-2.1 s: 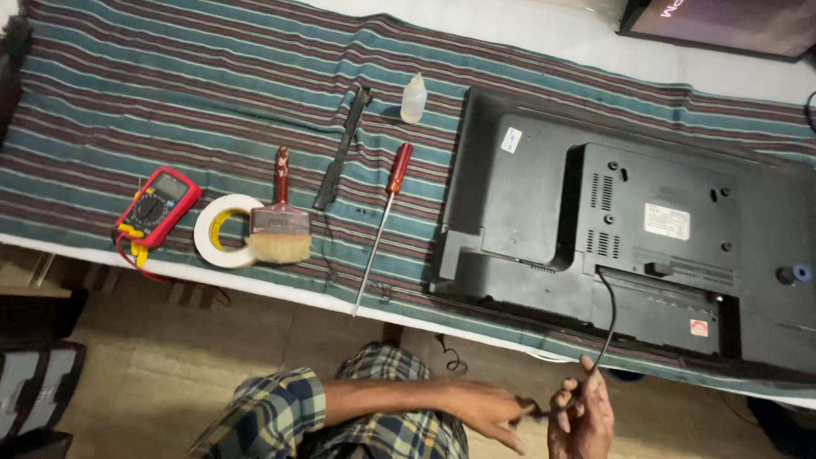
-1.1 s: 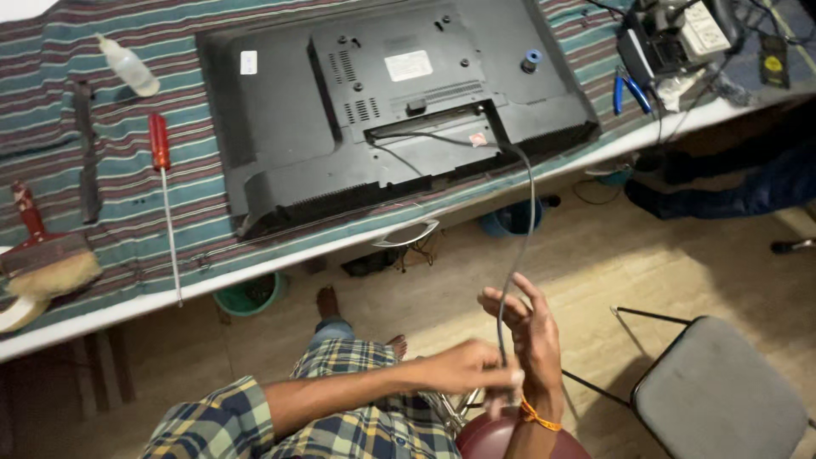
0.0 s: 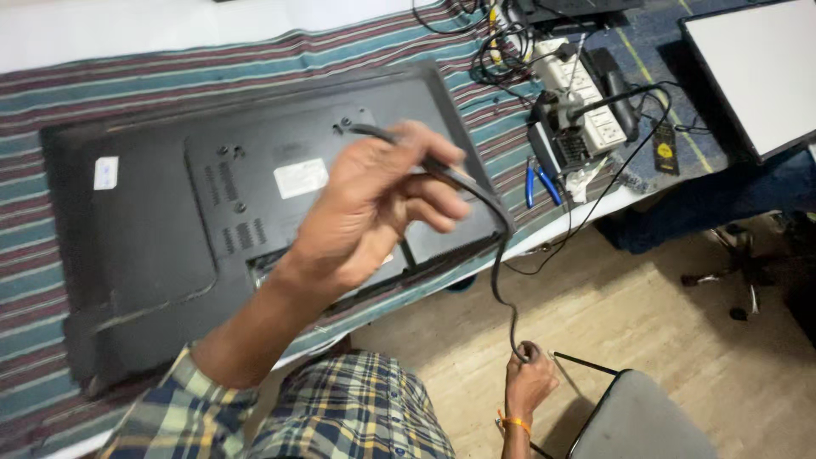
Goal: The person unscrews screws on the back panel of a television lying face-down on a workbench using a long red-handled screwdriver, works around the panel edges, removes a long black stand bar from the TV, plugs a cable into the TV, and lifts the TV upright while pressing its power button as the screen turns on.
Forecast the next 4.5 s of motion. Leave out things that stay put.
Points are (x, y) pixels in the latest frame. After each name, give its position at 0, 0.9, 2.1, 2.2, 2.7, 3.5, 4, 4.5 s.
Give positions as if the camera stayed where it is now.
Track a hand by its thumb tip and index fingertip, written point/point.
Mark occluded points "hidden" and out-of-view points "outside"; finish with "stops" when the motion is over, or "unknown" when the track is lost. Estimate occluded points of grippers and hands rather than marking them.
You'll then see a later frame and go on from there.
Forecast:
black TV power cable: (502, 223) (444, 273) (445, 302) (442, 304) (404, 335) (465, 317) stops
small blue solder spool: (437, 161) (437, 161) (437, 161) (437, 161) (437, 161) (437, 161) (433, 162) (499, 141)
left hand: (401, 134)/(446, 156) (406, 245)/(427, 246) (393, 276)/(412, 279) (394, 272)/(413, 275) (375, 283)/(395, 302) (356, 319)/(358, 332) (297, 350)/(308, 350) (259, 353)/(275, 345)
right hand: (524, 351)/(530, 347) (619, 131)/(623, 135) (609, 138)/(614, 138) (608, 141)/(613, 138) (607, 138)/(612, 133) (510, 217)/(518, 191) (438, 170)/(441, 145) (444, 244)/(440, 195)

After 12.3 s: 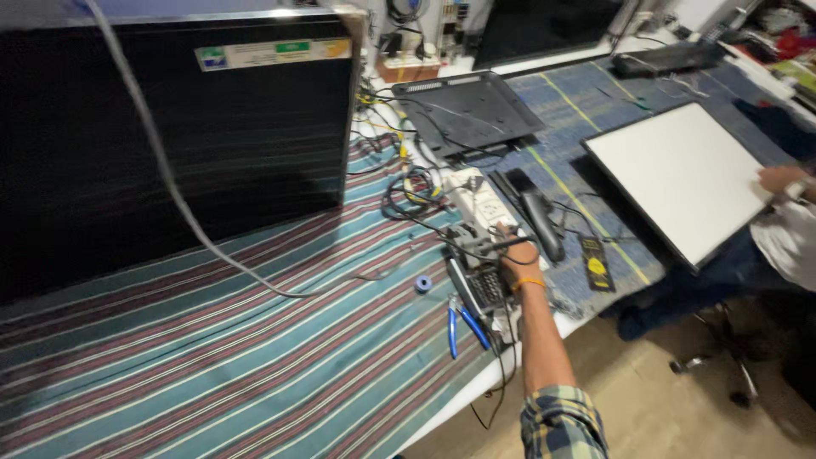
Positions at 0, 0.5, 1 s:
right hand: (494, 242)/(490, 210) (493, 242)/(499, 236) (488, 235)/(500, 229)

